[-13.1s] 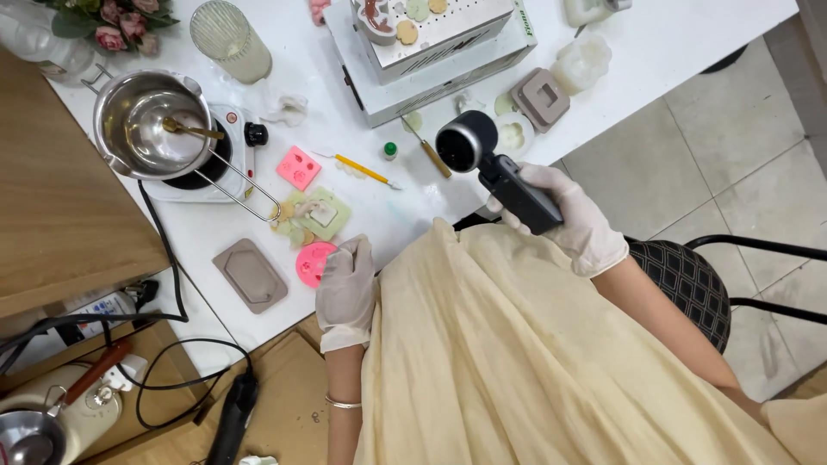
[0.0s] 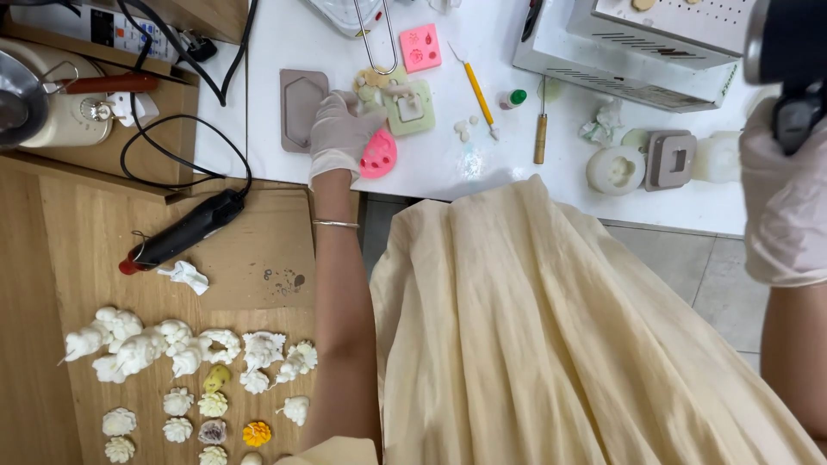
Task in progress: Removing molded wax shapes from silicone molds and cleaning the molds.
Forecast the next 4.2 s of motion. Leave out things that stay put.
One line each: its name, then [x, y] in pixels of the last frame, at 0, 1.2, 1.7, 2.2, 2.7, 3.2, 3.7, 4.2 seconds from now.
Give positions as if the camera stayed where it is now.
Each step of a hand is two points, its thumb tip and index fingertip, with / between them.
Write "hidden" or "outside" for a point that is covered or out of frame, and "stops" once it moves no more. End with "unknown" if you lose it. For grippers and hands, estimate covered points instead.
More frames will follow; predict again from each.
black handheld fan: [795, 80] [577, 182] [573, 176] [572, 175] [562, 148] [571, 132] [580, 151] [580, 151]
left hand: [382, 111]/[352, 101] [373, 120]/[347, 110] [348, 102]/[345, 108] [355, 119]/[347, 119] [358, 119]/[344, 123] [370, 127]/[349, 127] [367, 113]/[355, 120] [469, 157]/[451, 157]
right hand: [760, 138]/[780, 118] [562, 211]/[590, 194] [558, 204]/[585, 187] [557, 204]/[583, 186] [543, 178]/[576, 163] [543, 167]/[599, 148] [568, 166]/[626, 148] [658, 158]/[703, 136]

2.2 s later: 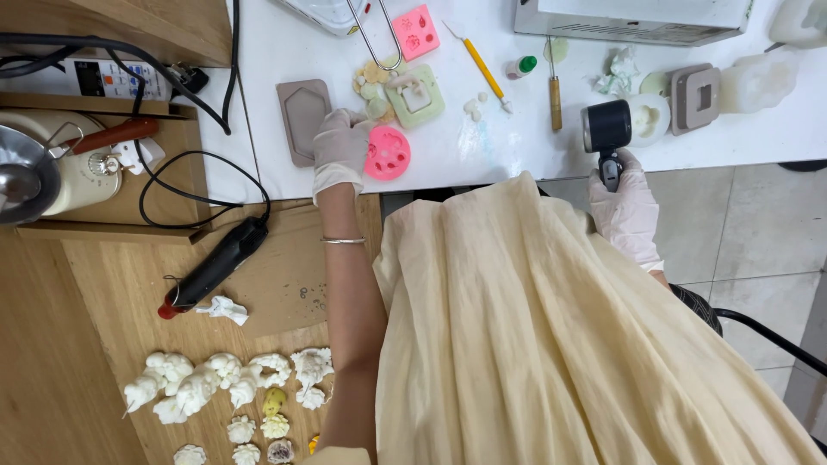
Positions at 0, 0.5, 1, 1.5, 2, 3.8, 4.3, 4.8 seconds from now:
black handheld fan: [607, 142] [592, 115] [597, 97] [600, 118] stops
left hand: [369, 122]/[360, 123] [373, 122]/[358, 129] [385, 128]/[364, 132] [381, 114]/[369, 123] [492, 140]/[473, 143] unknown
right hand: [593, 173]/[619, 150] [573, 149]/[607, 126] [572, 136]/[632, 106] [601, 133]/[664, 104] [705, 111]/[758, 79] [729, 7]/[748, 7] outside outside

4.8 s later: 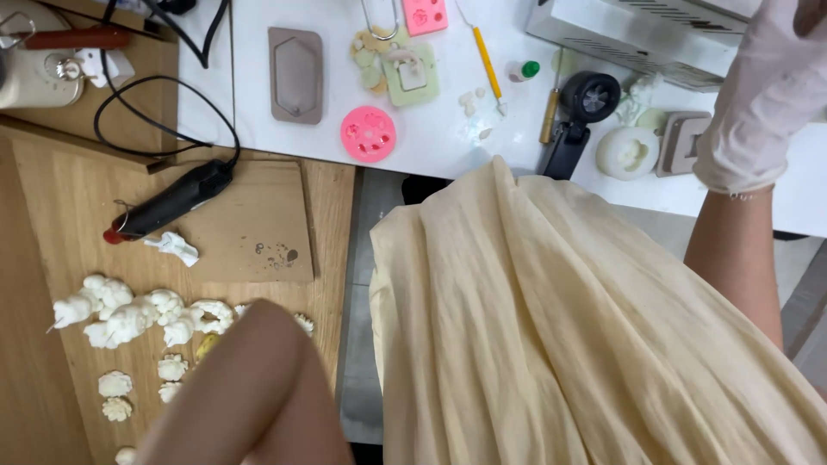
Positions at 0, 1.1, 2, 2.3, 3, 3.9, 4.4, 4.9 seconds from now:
right hand: [768, 14]/[762, 23] [548, 148]/[555, 136] [600, 127]/[613, 117] [728, 1]/outside outside [416, 101]/[415, 97] [398, 103]/[396, 102] [398, 100]/[396, 94]

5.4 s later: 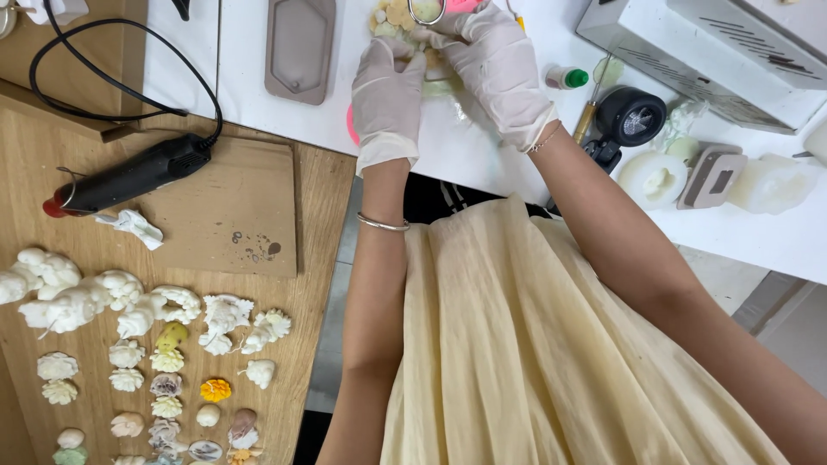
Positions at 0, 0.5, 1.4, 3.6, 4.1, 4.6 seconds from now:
left hand: [419, 56]/[404, 55] [430, 56]/[407, 58] [427, 53]/[412, 54] [385, 157]/[375, 156] [392, 157]/[380, 154] [394, 146]/[376, 137]

